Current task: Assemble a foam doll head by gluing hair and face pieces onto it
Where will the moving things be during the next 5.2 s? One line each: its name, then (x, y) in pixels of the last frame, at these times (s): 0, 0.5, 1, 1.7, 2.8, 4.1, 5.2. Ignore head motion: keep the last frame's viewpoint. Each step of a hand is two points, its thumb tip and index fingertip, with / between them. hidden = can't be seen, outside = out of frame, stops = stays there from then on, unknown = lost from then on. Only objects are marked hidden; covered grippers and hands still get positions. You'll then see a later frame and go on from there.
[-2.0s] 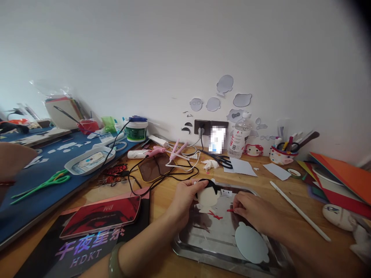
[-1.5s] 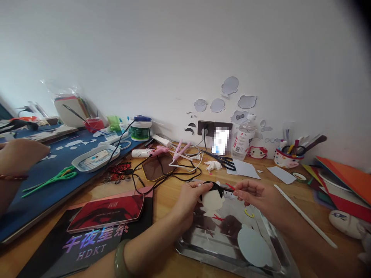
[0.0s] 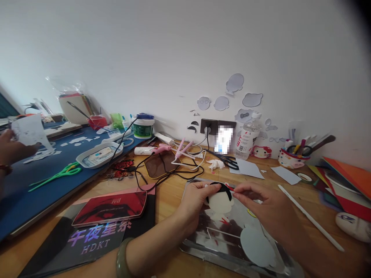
small red foam strip: (231, 188) (230, 188) (230, 188) (232, 187) (229, 186) (229, 185) (236, 179)
right hand: (236, 192)/(234, 193) (236, 192)/(232, 192) (235, 192)/(230, 190) (242, 189)/(237, 185) (242, 200)/(232, 191) (240, 197)/(233, 188) (242, 185)/(235, 181)

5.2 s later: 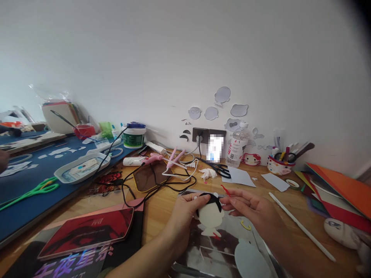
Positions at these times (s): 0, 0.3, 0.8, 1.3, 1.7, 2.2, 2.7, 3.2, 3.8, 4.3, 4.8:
cream foam doll head with black hair: (210, 213) (210, 213) (209, 214) (210, 215) (210, 215) (210, 215) (210, 216) (211, 217) (212, 218) (212, 219) (214, 222)
small red foam strip: (226, 191) (225, 191) (220, 198) (221, 201) (221, 201) (222, 202) (223, 201) (223, 207) (223, 204) (222, 205) (226, 210)
left hand: (211, 196)/(211, 203) (211, 195)/(211, 202) (211, 196)/(210, 202) (212, 197)/(211, 203) (212, 197)/(211, 204) (212, 197)/(213, 202) (213, 198)/(213, 204) (213, 199)/(212, 206) (215, 200)/(215, 206) (214, 201)/(215, 206) (215, 203)/(216, 209)
right hand: (232, 197)/(226, 193) (231, 198)/(225, 192) (228, 205)/(220, 198) (228, 208)/(219, 201) (229, 209)/(219, 199) (228, 210)/(220, 203) (226, 204)/(219, 205) (226, 206)/(221, 212) (226, 207)/(219, 205) (226, 206)/(218, 205) (226, 202)/(221, 205)

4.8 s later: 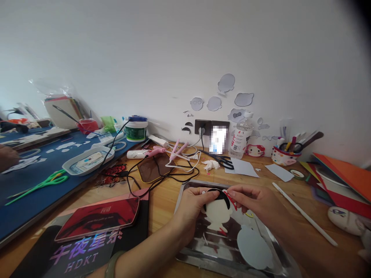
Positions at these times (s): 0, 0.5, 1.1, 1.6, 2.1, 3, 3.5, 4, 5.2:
right hand: (230, 191)/(225, 194) (227, 194)/(226, 200) (226, 195)/(226, 200) (226, 193)/(225, 201) (227, 190)/(232, 208) (230, 188)/(227, 204) (228, 196)/(226, 202) (228, 194)/(229, 205) (229, 198)/(231, 205)

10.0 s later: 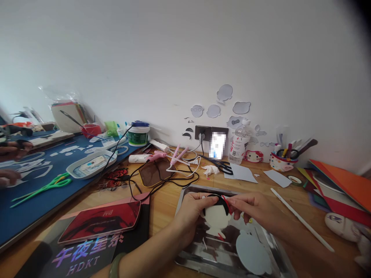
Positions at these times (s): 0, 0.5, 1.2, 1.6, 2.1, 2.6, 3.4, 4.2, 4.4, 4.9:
cream foam doll head with black hair: (217, 215) (217, 215) (218, 216) (218, 216) (218, 217) (220, 212) (226, 201) stops
small red foam strip: (228, 204) (228, 202) (228, 203) (229, 203) (228, 205) (231, 199) (238, 191) stops
small red foam strip: hidden hidden hidden hidden hidden hidden (220, 225) (217, 223) (216, 214) (211, 187)
left hand: (219, 198)/(219, 204) (220, 199)/(220, 204) (221, 200)/(222, 206) (221, 200)/(221, 206) (221, 200)/(222, 206) (206, 182)/(215, 190) (219, 227)/(220, 219) (217, 227)/(214, 223) (213, 219)/(212, 218) (213, 189)/(212, 189)
right hand: (228, 199)/(226, 212) (226, 201)/(226, 210) (227, 204)/(223, 206) (227, 203)/(224, 209) (224, 207)/(229, 218) (228, 202)/(233, 214) (235, 195)/(239, 205) (236, 194)/(238, 203) (236, 193)/(237, 202) (234, 194)/(235, 203)

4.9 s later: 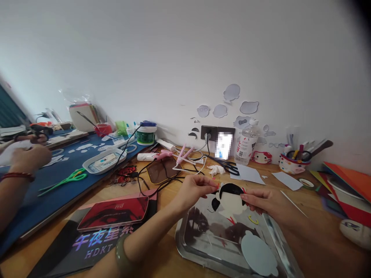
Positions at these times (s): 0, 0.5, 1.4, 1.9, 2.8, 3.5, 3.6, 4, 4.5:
cream foam doll head with black hair: (231, 200) (231, 203) (230, 207) (230, 206) (230, 205) (228, 201) (227, 199) (225, 201) (226, 208)
small red foam strip: (217, 186) (216, 189) (217, 194) (217, 193) (217, 192) hidden hidden hidden hidden
left hand: (218, 188)/(218, 188) (219, 192)/(216, 192) (216, 194)/(216, 192) (217, 191)/(219, 196) (220, 196)/(220, 194) (218, 192)/(217, 191) (218, 191)/(217, 191) (217, 191)/(216, 191) (219, 197)/(218, 198)
right hand: (240, 193)/(240, 203) (238, 197)/(238, 205) (237, 199)/(241, 211) (237, 199)/(237, 208) (236, 197)/(237, 204) (237, 195)/(231, 191) (238, 192)/(231, 188) (236, 208)/(238, 219) (234, 196)/(231, 197)

